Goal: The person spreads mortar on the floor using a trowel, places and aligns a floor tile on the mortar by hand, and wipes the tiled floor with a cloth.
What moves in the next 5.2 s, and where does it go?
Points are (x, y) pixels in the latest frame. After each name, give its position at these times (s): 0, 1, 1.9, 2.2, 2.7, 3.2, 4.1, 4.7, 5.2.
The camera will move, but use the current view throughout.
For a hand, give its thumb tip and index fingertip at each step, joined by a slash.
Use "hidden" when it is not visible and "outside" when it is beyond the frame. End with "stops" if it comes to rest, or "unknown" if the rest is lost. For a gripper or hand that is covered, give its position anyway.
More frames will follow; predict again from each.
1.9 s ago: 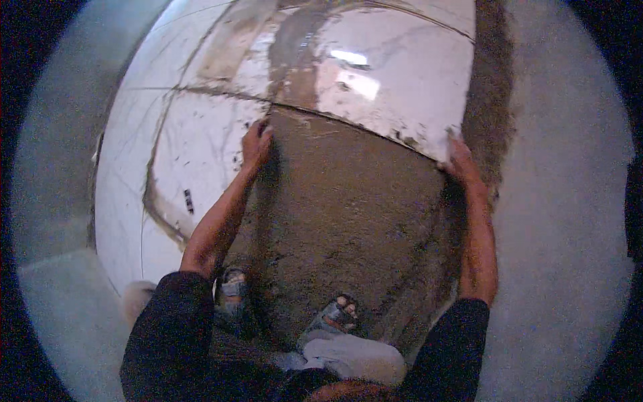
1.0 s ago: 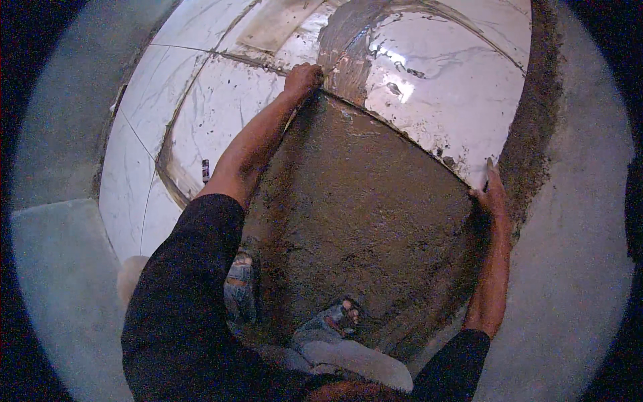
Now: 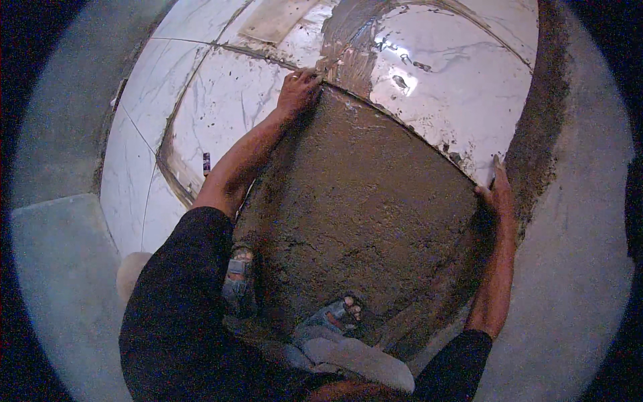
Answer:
left hand: (317, 88)/(322, 76) (317, 78)/(323, 71) (323, 78)/(322, 70) (321, 80)/(323, 76) (314, 81)/(316, 75) (170, 304)/(171, 293) unknown
right hand: (481, 187)/(498, 155) (480, 186)/(498, 151) (484, 190)/(497, 154) (482, 190)/(496, 155) (478, 187)/(495, 162) (387, 385)/(402, 370) unknown

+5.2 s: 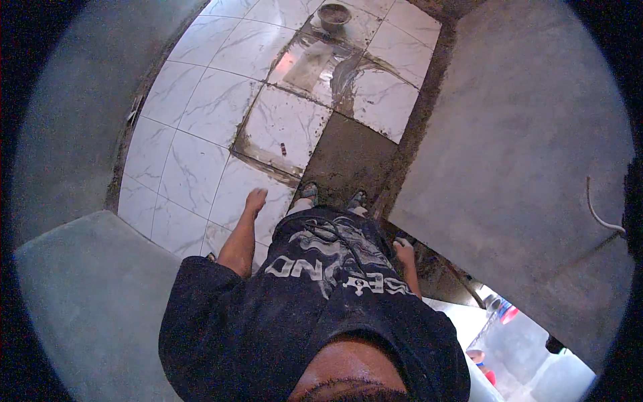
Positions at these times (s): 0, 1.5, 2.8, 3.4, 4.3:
left hand: (264, 189)/(265, 192) (270, 190)/(270, 192) (263, 195)/(265, 193) (287, 173)/(286, 171) (299, 286)/(305, 288)
right hand: (395, 239)/(397, 236) (392, 232)/(395, 231) (385, 211)/(388, 206) (390, 227)/(392, 226) (398, 180)/(395, 175)

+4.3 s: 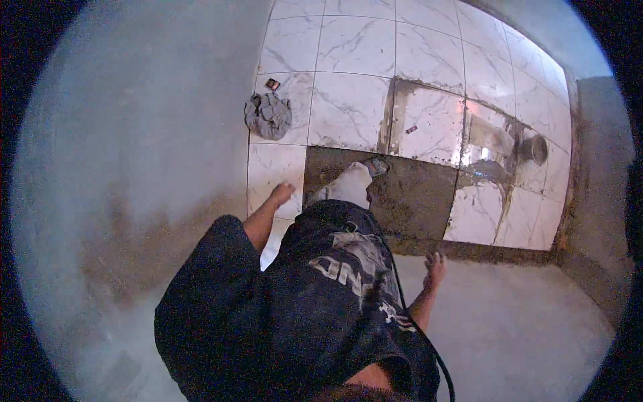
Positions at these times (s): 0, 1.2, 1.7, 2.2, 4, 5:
gray cloth: (268, 116) (268, 116) (281, 119) (293, 123) (427, 197) (399, 141)
left hand: (297, 184)/(294, 191) (275, 160)/(265, 157) (291, 115)/(274, 111) (284, 129)/(284, 123) (236, 157)/(229, 148) (271, 35)/(273, 36)
right hand: (435, 254)/(436, 250) (389, 263)/(392, 260) (368, 254)/(368, 256) (347, 174)/(348, 177) (428, 200)/(433, 194) (412, 115)/(424, 120)

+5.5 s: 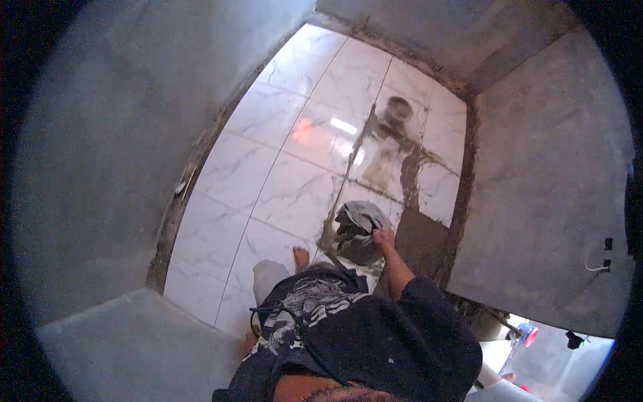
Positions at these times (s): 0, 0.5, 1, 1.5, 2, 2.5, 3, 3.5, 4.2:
gray cloth: (359, 231) (370, 225) (358, 247) (393, 142) (396, 91) stops
left hand: (256, 320)/(255, 318) (216, 218)/(217, 222) (255, 65)/(252, 66) (274, 104)/(275, 105) (342, 28)/(339, 32) (361, 24)/(362, 28) (377, 16)/(376, 19) (363, 10)/(361, 11) (385, 62)/(389, 65)
right hand: (375, 228)/(379, 216) (378, 204)/(385, 197) (370, 224)/(368, 228) (420, 103)/(425, 108) (390, 65)/(393, 69) (390, 45)/(388, 50) (384, 43)/(384, 46) (369, 39)/(368, 39) (405, 89)/(409, 91)

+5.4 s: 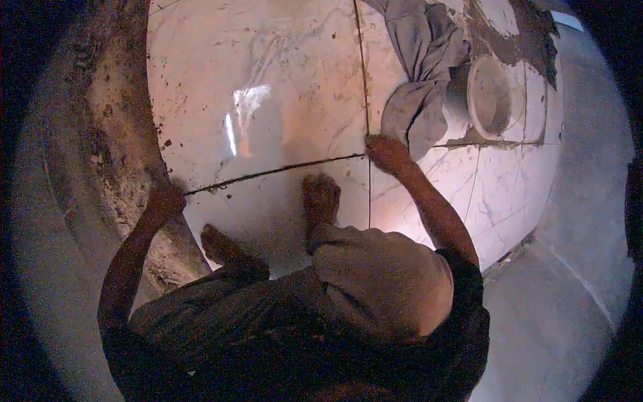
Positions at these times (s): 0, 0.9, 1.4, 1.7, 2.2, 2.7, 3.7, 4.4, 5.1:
gray cloth: (424, 65) (424, 65) (424, 65) (424, 65) (424, 65) (424, 53) (393, 56) (389, 91) (433, 86)
left hand: (178, 202)/(173, 202) (188, 189)/(186, 193) (249, 180)/(243, 167) (237, 193)/(234, 178) (225, 186)/(221, 177) (227, 188)/(225, 174) (212, 179)/(207, 170) (205, 193)/(202, 189) (207, 172)/(207, 165)
right hand: (369, 143)/(375, 138) (380, 158)/(381, 154) (262, 189)/(265, 192) (375, 204)/(370, 206) (511, 154)/(507, 157) (422, 97)/(436, 84) (369, 116)/(375, 105) (370, 170)/(376, 157) (427, 162)/(434, 154)

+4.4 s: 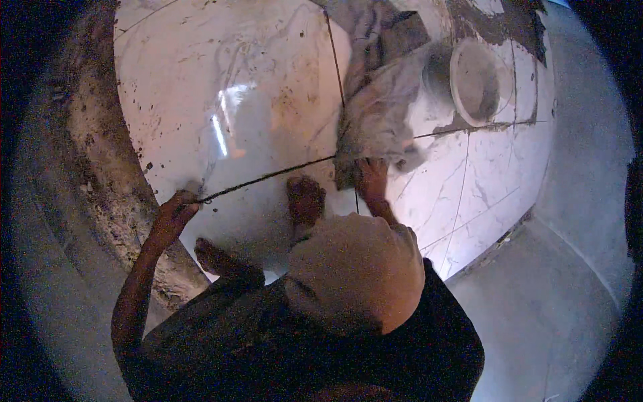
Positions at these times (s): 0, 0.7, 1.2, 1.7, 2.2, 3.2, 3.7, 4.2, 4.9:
gray cloth: (380, 85) (427, 78) (369, 95) (374, 100) (371, 135) (363, 118) (233, 154) (357, 97) (341, 84)
left hand: (194, 204)/(192, 198) (194, 183)/(194, 176) (187, 180)/(186, 170) (188, 159)/(191, 149) (197, 157)/(201, 152) (165, 127)/(169, 113) (161, 110)/(170, 100) (135, 119)/(151, 115) (124, 140)/(143, 126)
right hand: (362, 167)/(369, 153) (423, 157)/(429, 148) (355, 165)/(351, 156) (364, 170)/(362, 158) (343, 173)/(352, 163) (353, 167)/(351, 159) (194, 200)/(184, 188) (372, 167)/(356, 153) (363, 162)/(354, 155)

